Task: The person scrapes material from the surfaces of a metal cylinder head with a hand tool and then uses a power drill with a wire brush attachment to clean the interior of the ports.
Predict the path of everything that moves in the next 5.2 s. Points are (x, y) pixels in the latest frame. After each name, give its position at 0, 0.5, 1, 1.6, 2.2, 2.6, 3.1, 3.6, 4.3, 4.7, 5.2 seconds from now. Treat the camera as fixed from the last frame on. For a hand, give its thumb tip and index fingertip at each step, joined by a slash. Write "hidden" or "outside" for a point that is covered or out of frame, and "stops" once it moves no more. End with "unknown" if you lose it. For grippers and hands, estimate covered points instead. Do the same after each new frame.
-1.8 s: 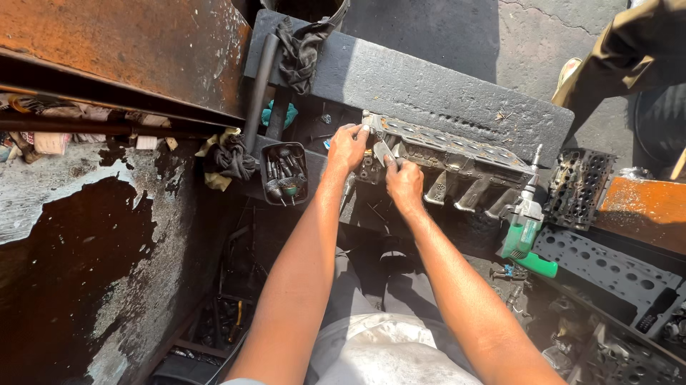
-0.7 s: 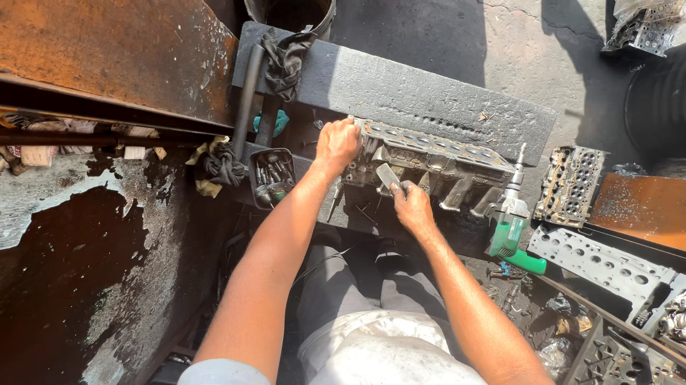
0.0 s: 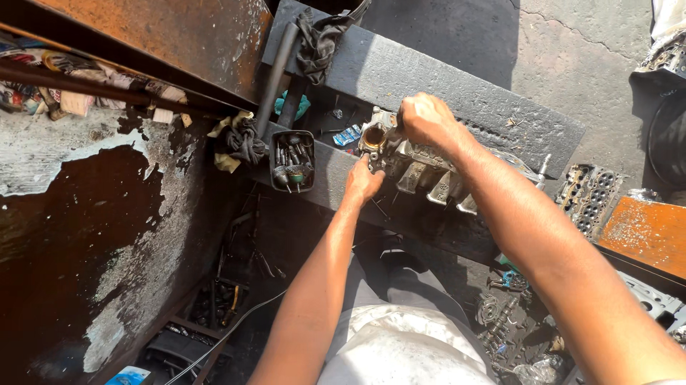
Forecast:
flat metal scraper blade: (398, 128) (424, 124) (402, 143) (407, 139) (413, 137) (412, 133) stops
long silver cylinder head with round brown opening: (442, 166) (441, 153) (455, 159) stops
left hand: (380, 174)/(363, 154) (390, 173)/(381, 157) (331, 159)/(319, 148) (402, 174)/(374, 145) (403, 175)/(375, 146) (401, 179)/(375, 146) (400, 183)/(374, 148) (414, 171)/(377, 145) (408, 170)/(373, 141) (410, 174)/(374, 144) (414, 173)/(375, 144)
right hand: (401, 128)/(407, 118) (424, 125)/(432, 118) (412, 152)/(407, 147) (408, 153)/(410, 141) (411, 147)/(414, 137) (412, 149)/(413, 134) (412, 140)/(412, 128) (414, 140)/(415, 131) stops

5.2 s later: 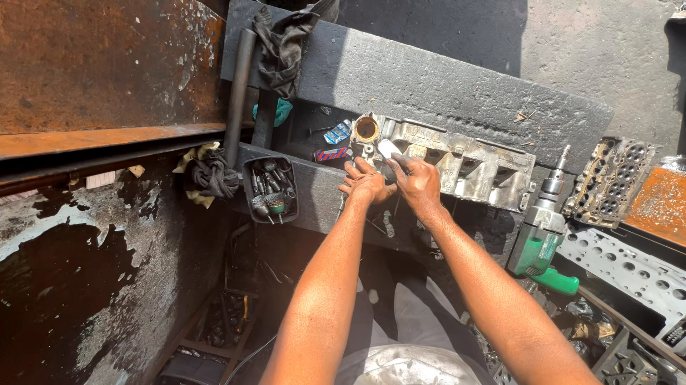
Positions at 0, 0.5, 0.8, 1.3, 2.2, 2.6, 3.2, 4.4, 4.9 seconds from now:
flat metal scraper blade: (390, 151) (390, 142) (389, 139) (381, 130) (346, 172) (348, 168) (357, 168) (382, 159) (369, 142)
left hand: (399, 188)/(353, 158) (393, 187)/(353, 159) (396, 191)/(352, 161) (399, 190)/(360, 162) (321, 221)/(311, 216) (306, 233)/(300, 231) (300, 254)/(296, 252) (271, 278)/(268, 274) outside
right hand: (388, 162)/(393, 154) (387, 152)/(393, 147) (385, 146)/(391, 142) (375, 134)/(383, 130) (343, 181)/(350, 184) (344, 176)/(349, 183) (356, 181)/(364, 170) (375, 158)/(396, 162) (365, 120)/(373, 117)

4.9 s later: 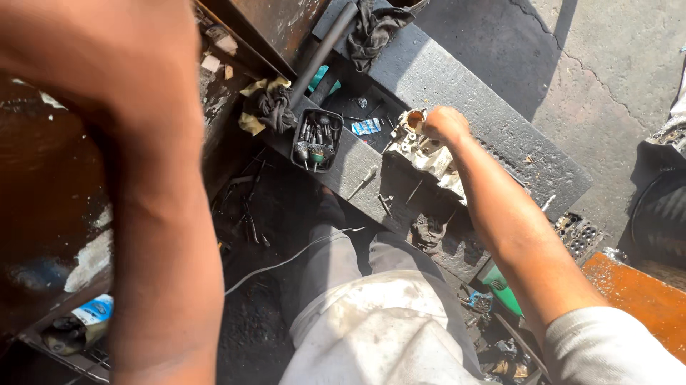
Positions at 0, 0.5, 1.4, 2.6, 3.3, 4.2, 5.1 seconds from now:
flat metal scraper blade: (426, 148) (419, 134) hidden hidden (423, 145) (416, 145) (400, 137)
right hand: (430, 130)/(436, 132) (416, 133)/(437, 144) (428, 138)/(441, 122) (427, 147)/(442, 137) (426, 144)/(445, 151) (417, 142)/(420, 155) (405, 139)/(397, 147)

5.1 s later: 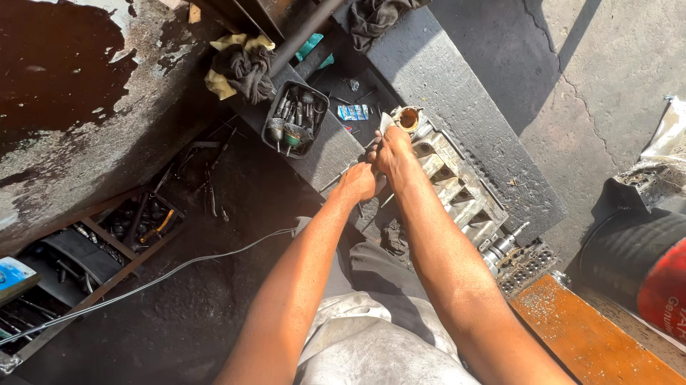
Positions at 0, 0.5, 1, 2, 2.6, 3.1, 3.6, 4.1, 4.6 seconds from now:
flat metal scraper blade: (386, 123) (389, 133) (396, 136) (398, 136) (401, 117) (422, 200) (417, 188) (403, 141) (400, 140)
left hand: (381, 180)/(371, 176) (373, 180)/(373, 153) (380, 187)/(386, 158) (384, 188)/(388, 158) (364, 163)/(365, 150) (405, 129)/(401, 115) (392, 124)/(392, 124) (369, 121)/(363, 122) (386, 118)/(391, 104)
right hand: (391, 127)/(381, 133) (397, 134)/(390, 149) (403, 132)/(395, 147) (406, 137)/(399, 150) (399, 119)/(399, 118) (423, 208)/(417, 215) (417, 199)/(411, 205) (404, 162)/(408, 142) (397, 158)/(405, 141)

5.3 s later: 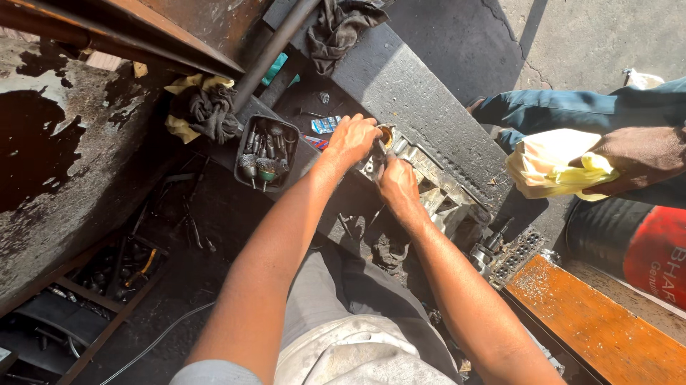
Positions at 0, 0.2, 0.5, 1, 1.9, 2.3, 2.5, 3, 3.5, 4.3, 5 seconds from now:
flat metal scraper blade: (381, 153) (387, 170) (392, 182) (400, 190) (395, 181) (398, 185) (400, 185) (403, 181) (401, 179) (407, 179) (408, 182)
left hand: (367, 140)/(374, 139) (368, 140)/(368, 140) (379, 145)/(376, 143) (387, 147)/(385, 143) (382, 146)/(381, 148) (380, 150)/(378, 146) (387, 147)/(382, 138) (390, 144)/(385, 132) (389, 145)/(385, 151) (392, 150)/(383, 136) (383, 149)/(378, 154)
right hand: (382, 167)/(385, 163) (387, 188)/(391, 182) (391, 203)/(397, 198) (398, 206)/(405, 197) (394, 201)/(404, 187) (397, 205)/(404, 193) (398, 204)/(406, 188) (400, 200)/(408, 187) (402, 199)/(408, 193) (406, 197)/(411, 193) (407, 197)/(413, 189)

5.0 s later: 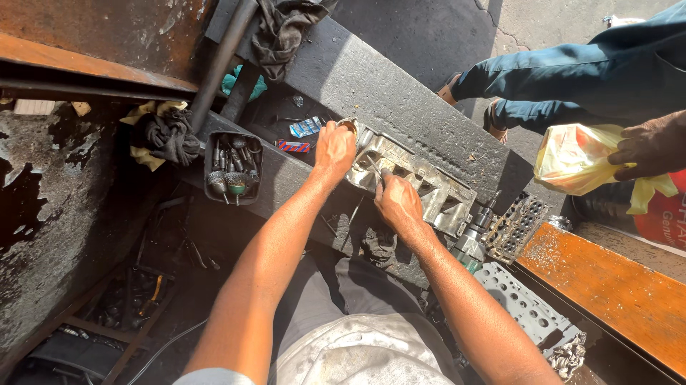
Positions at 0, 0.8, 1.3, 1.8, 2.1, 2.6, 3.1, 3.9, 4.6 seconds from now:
flat metal scraper blade: (377, 169) (380, 166) (379, 164) (353, 153) (356, 149) (349, 146) (342, 143) (348, 132) (346, 126)
left hand: (350, 140)/(347, 145) (356, 152)/(349, 147) (359, 152)/(348, 143) (340, 165)/(330, 157) (339, 162)/(331, 154) (336, 158)/(329, 156) stops
right hand: (379, 184)/(384, 175) (382, 180)/(387, 172) (377, 177)/(381, 168) (355, 166)/(358, 162) (360, 147)/(364, 148) (353, 138)/(360, 134) (351, 158)/(351, 151) (346, 133)/(359, 141) (344, 132)/(364, 133)

